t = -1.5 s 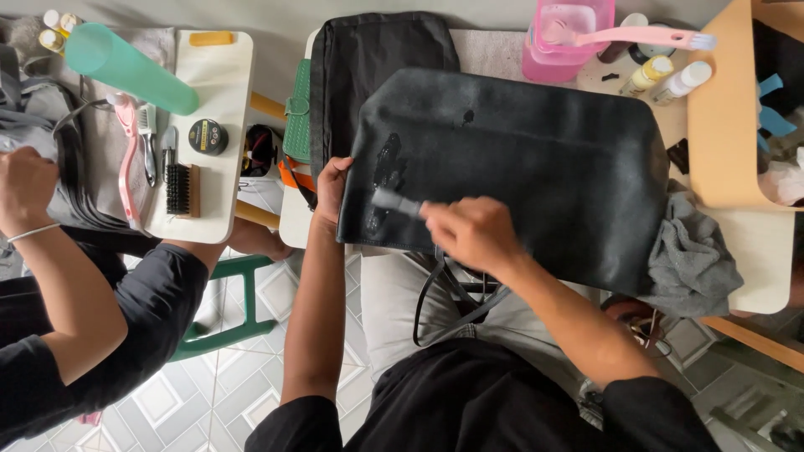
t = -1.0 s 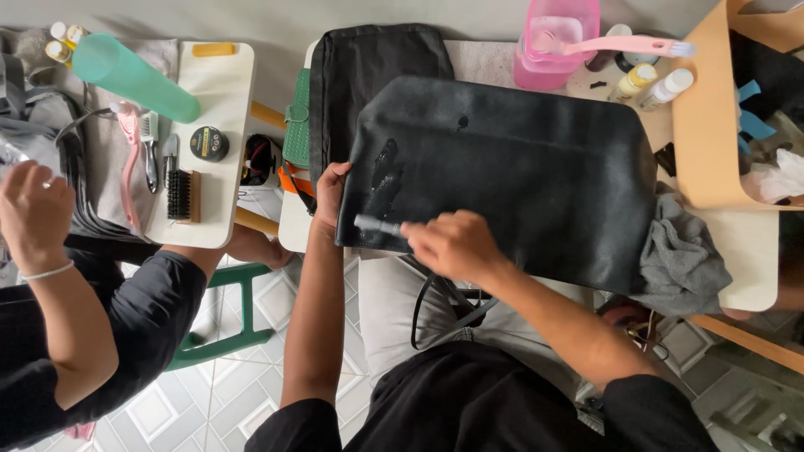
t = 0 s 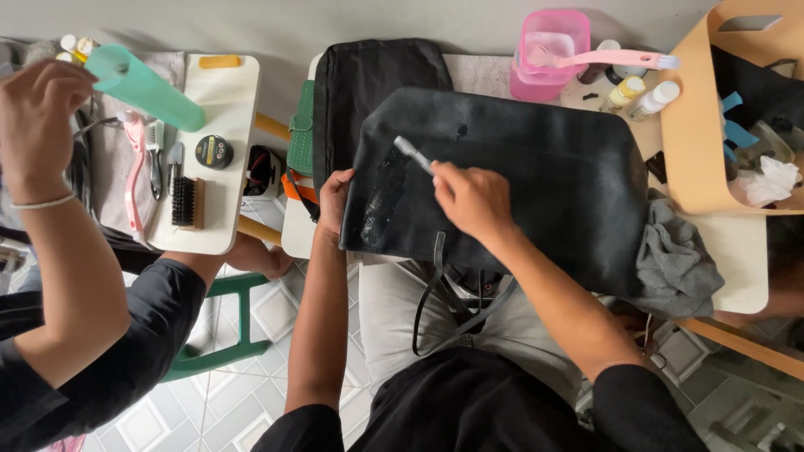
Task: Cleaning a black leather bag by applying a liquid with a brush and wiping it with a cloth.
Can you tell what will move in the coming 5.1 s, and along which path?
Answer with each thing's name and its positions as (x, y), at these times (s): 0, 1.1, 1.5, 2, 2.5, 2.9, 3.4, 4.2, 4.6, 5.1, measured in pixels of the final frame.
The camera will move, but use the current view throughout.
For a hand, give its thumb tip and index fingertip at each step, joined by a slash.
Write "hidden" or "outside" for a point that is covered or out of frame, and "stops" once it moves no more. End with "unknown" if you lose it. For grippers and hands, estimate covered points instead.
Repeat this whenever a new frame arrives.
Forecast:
grey toothbrush: (423, 162) (554, 71) (389, 201) (383, 207) (413, 211) (398, 251) (394, 260) (372, 250) (382, 194) (385, 158)
left hand: (349, 170)/(363, 178) (333, 167)/(370, 164) (312, 161)/(372, 150) (309, 168)/(371, 155) (301, 213)/(358, 183) (312, 207)/(358, 183) (318, 207)/(359, 187) (301, 212)/(360, 188) stops
right hand: (434, 188)/(431, 184) (574, 80)/(558, 77) (415, 204)/(401, 195) (408, 204)/(397, 199) (433, 231)/(419, 223) (424, 254)/(411, 247) (423, 262)/(409, 252) (399, 247)/(384, 240) (406, 203)/(392, 193) (404, 173)/(402, 174)

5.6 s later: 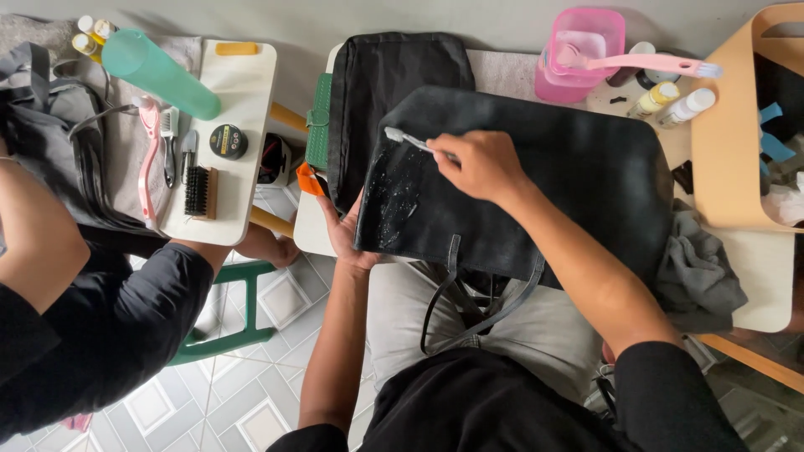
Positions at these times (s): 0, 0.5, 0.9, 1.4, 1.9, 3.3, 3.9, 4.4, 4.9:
grey toothbrush: (420, 144) (430, 147) (408, 170) (560, 101) (584, 60) (432, 234) (419, 250) (404, 234) (393, 232)
left hand: (318, 202)/(375, 179) (317, 198)/(373, 177) (319, 195)/(374, 176) (282, 217)/(306, 183) (490, 354)/(493, 344) (348, 239)/(403, 208) (343, 241)/(405, 213) (338, 240)/(396, 215) (339, 240)/(398, 214)
right hand: (437, 165)/(434, 163) (445, 170)/(437, 163) (434, 169)/(430, 165) (569, 126)/(567, 110) (602, 67)/(601, 67) (454, 251)/(445, 240) (444, 259)/(436, 257) (420, 255)/(417, 252) (413, 249)/(411, 244)

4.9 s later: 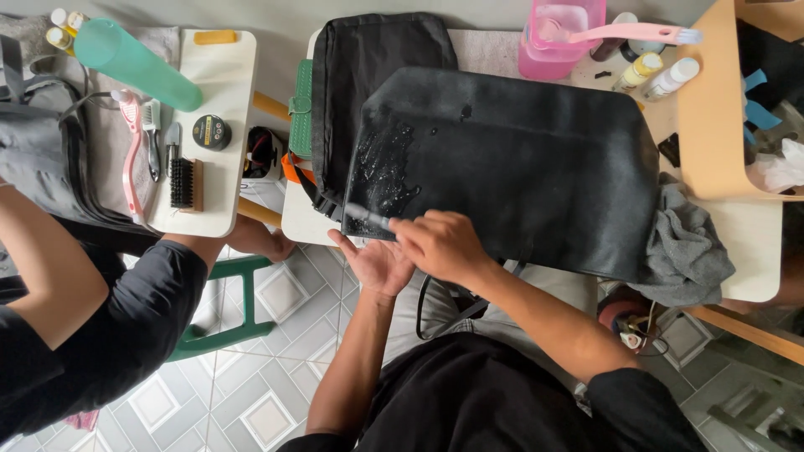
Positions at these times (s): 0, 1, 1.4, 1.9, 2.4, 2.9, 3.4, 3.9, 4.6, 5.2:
grey toothbrush: (379, 221) (436, 213) (597, 42) (578, 23) (441, 176) (428, 190) (434, 162) (430, 218) (431, 199) (436, 188)
left hand: (326, 232)/(384, 203) (328, 229)/(385, 198) (330, 231)/(388, 197) (330, 231)/(391, 196) (330, 228)/(391, 196) (329, 228)/(390, 197) (331, 230)/(390, 200) (330, 228)/(387, 199) (328, 230)/(382, 189) (329, 223)/(387, 180)
right hand: (400, 237)/(398, 232) (456, 232)/(446, 226) (607, 66)/(609, 55) (599, 30)/(600, 37) (469, 178)/(459, 170) (458, 190)/(451, 185) (458, 173)/(455, 167) (459, 223)/(450, 217) (459, 199)/(458, 197) (462, 194)/(460, 187)

